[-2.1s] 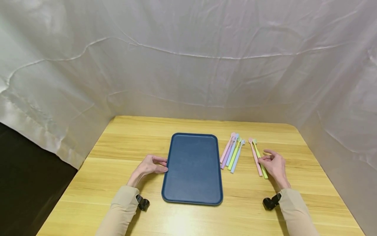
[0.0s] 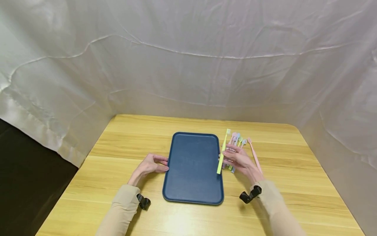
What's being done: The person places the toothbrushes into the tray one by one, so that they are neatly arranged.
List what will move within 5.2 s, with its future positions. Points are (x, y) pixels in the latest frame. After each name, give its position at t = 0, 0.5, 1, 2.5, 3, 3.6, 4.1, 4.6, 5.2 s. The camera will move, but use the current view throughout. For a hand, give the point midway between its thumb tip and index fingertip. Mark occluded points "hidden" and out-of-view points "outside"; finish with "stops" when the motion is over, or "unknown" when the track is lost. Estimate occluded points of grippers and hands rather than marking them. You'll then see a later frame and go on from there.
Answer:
green toothbrush: (223, 151) (208, 152) (196, 155) (179, 159) (179, 160) stops
right hand: (224, 149) (208, 150) (196, 152) (180, 156) (180, 156) (178, 158) stops

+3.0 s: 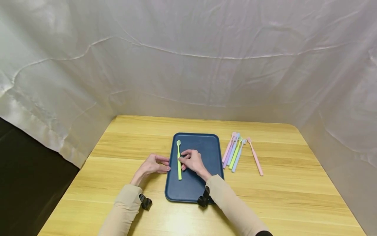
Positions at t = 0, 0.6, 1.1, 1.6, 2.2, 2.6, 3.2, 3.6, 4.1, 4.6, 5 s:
right hand: (180, 156) (179, 158) (178, 158) (177, 158) (177, 158) (177, 158) (178, 157) (183, 156) (200, 154) (230, 153) (250, 152)

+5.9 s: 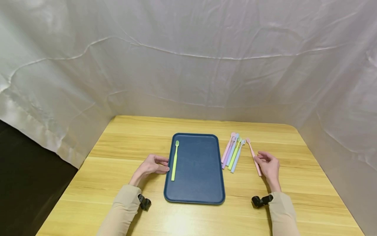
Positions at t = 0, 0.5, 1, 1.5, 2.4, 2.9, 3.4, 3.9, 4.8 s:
pink toothbrush: (254, 157) (253, 162) (253, 162) (253, 162) (254, 163) (253, 159) (250, 156) (241, 155) (223, 156)
right hand: (257, 154) (256, 159) (253, 156) (254, 157) (255, 156) (255, 154) (250, 152) (240, 151) (221, 152)

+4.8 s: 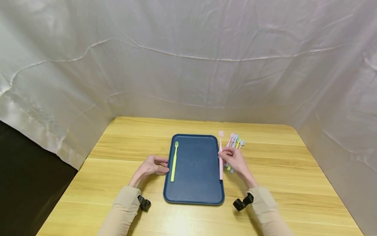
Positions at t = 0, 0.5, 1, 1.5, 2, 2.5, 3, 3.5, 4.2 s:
pink toothbrush: (221, 155) (209, 157) (201, 157) (195, 158) (190, 158) (186, 158) (184, 159) (183, 160) (182, 161)
right hand: (220, 152) (208, 153) (201, 154) (194, 154) (189, 155) (186, 155) (184, 156) stops

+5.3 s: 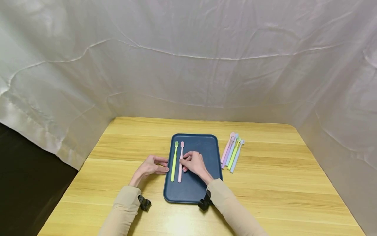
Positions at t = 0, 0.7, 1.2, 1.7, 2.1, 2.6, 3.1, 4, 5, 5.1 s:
right hand: (182, 159) (181, 160) (181, 160) (181, 160) (181, 160) (182, 159) (190, 156) (234, 151) (239, 154) (239, 154)

